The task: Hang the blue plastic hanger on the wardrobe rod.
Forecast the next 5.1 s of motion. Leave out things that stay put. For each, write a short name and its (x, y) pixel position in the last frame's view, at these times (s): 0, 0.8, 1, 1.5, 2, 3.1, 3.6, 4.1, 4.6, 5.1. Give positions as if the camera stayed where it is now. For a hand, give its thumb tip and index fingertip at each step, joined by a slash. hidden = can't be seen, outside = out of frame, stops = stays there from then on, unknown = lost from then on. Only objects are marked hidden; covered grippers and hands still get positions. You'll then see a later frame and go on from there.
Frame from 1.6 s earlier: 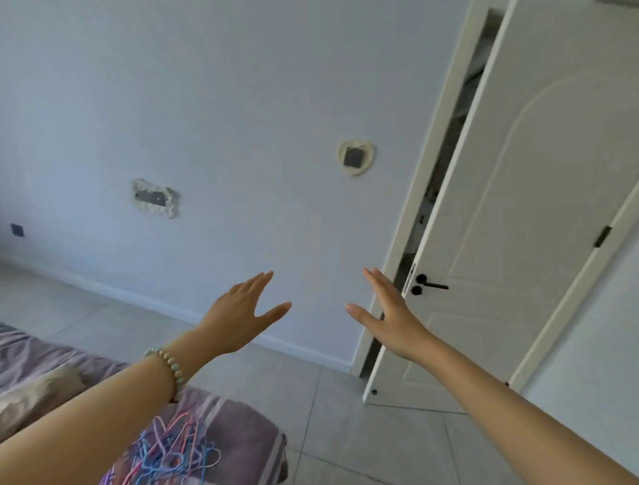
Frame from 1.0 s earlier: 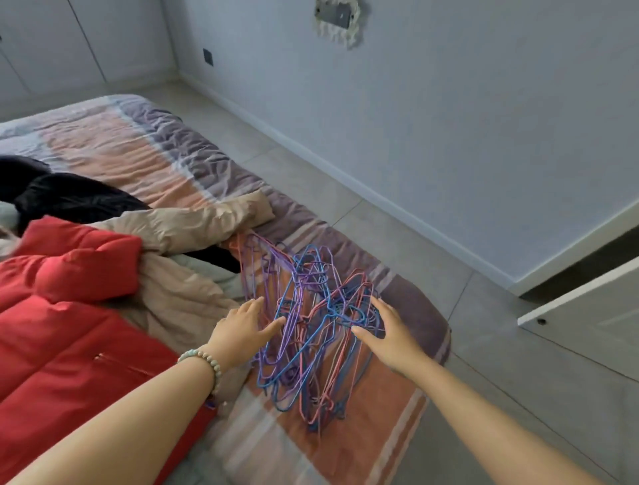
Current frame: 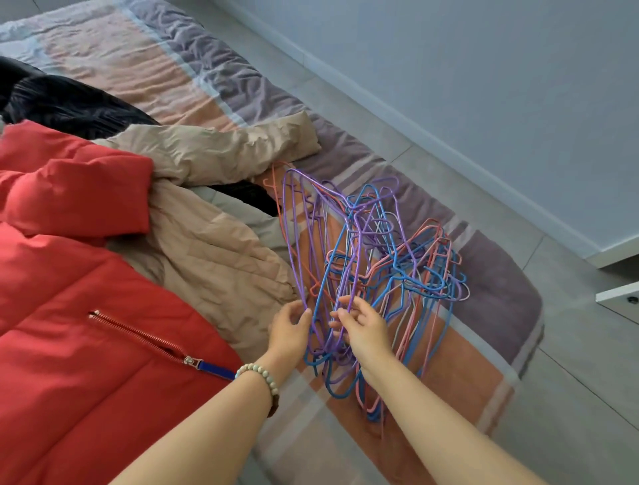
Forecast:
purple wire hanger: (326, 255) outside hidden hidden hidden hidden hidden hidden hidden hidden
left hand: (312, 307)/(306, 306) (594, 199)/(595, 192) outside unknown
right hand: (341, 312)/(336, 305) outside unknown

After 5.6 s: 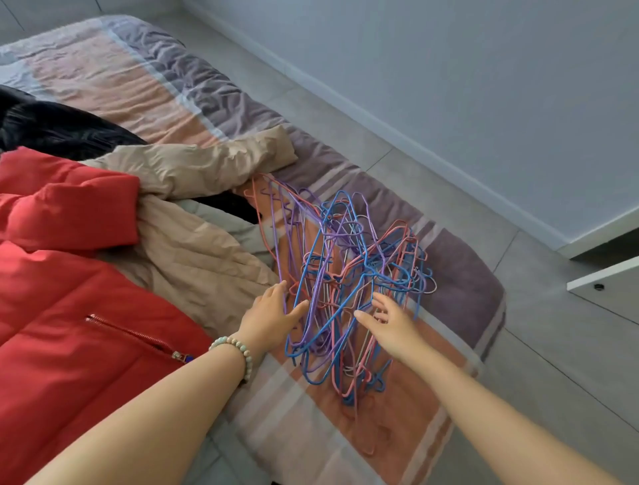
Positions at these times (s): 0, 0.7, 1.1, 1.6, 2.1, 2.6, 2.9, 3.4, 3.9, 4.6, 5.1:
purple wire hanger: (318, 267) (304, 255) (317, 236) (350, 256) (583, 176) hidden hidden hidden hidden hidden hidden
left hand: (308, 299)/(284, 278) (289, 292)/(295, 291) (301, 270)/(310, 275) (340, 284)/(346, 298) (462, 217)/(461, 254) unknown
right hand: (354, 310)/(370, 290) (312, 299)/(315, 286) (329, 278)/(328, 264) (367, 287)/(361, 275) (533, 226)/(546, 220) unknown

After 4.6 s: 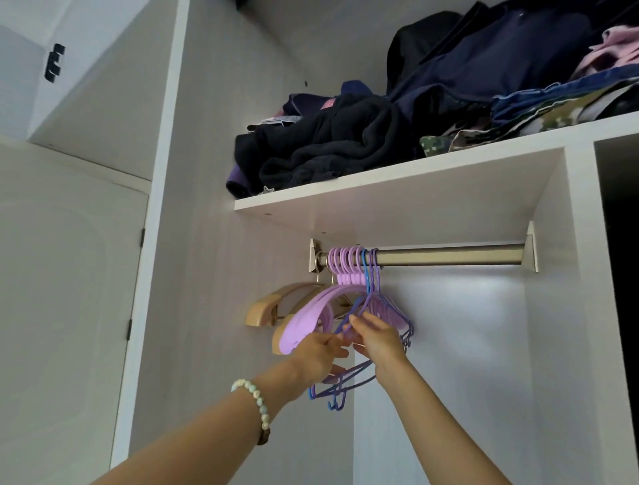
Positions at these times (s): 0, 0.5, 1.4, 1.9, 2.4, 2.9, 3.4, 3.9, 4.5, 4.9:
left hand: (339, 330)/(349, 337) (238, 316)/(257, 329) unknown
right hand: (350, 318)/(347, 316) (317, 287)/(336, 270) unknown

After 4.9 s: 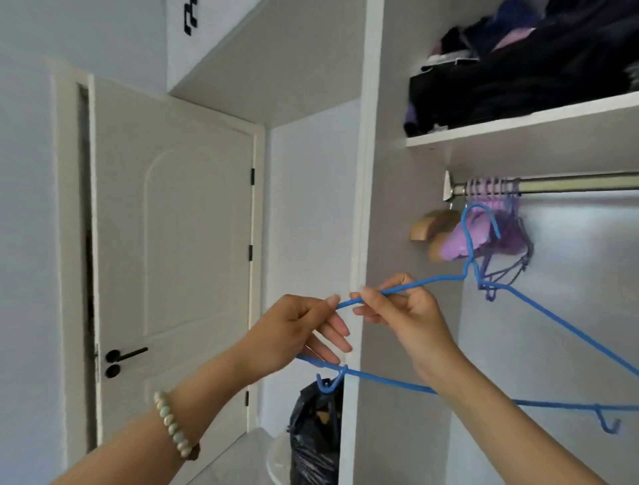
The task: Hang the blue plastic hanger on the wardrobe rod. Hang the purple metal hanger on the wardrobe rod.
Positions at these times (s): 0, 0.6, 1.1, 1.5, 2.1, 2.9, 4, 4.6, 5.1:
blue wire hanger: (469, 336) (590, 266) (566, 238) (533, 255) (526, 254) stops
left hand: (338, 297)/(346, 336) (511, 248)/(525, 274) (517, 243)/(519, 251) (505, 245)/(506, 250) (457, 226)/(454, 230) outside unknown
right hand: (361, 289)/(378, 293) (527, 239)/(547, 234) (526, 224)/(536, 213) (512, 233)/(513, 227) (521, 209)/(522, 194) (26, 384)/(60, 333) unknown

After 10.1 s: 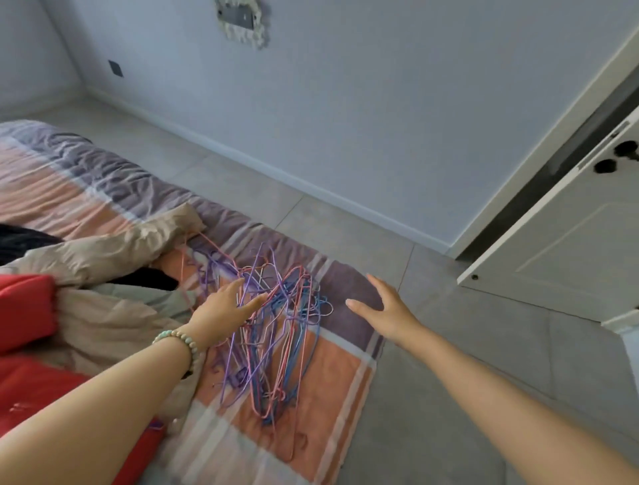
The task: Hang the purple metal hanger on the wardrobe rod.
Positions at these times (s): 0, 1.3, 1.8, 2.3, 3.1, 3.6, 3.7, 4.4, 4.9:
purple wire hanger: (256, 322) (263, 314) (399, 274) hidden hidden hidden hidden hidden hidden
left hand: (269, 293)/(243, 278) (240, 353)/(243, 365) (334, 275)/(354, 311) outside unknown
right hand: (345, 299)/(365, 271) (271, 356)/(266, 350) (344, 283)/(352, 283) unknown

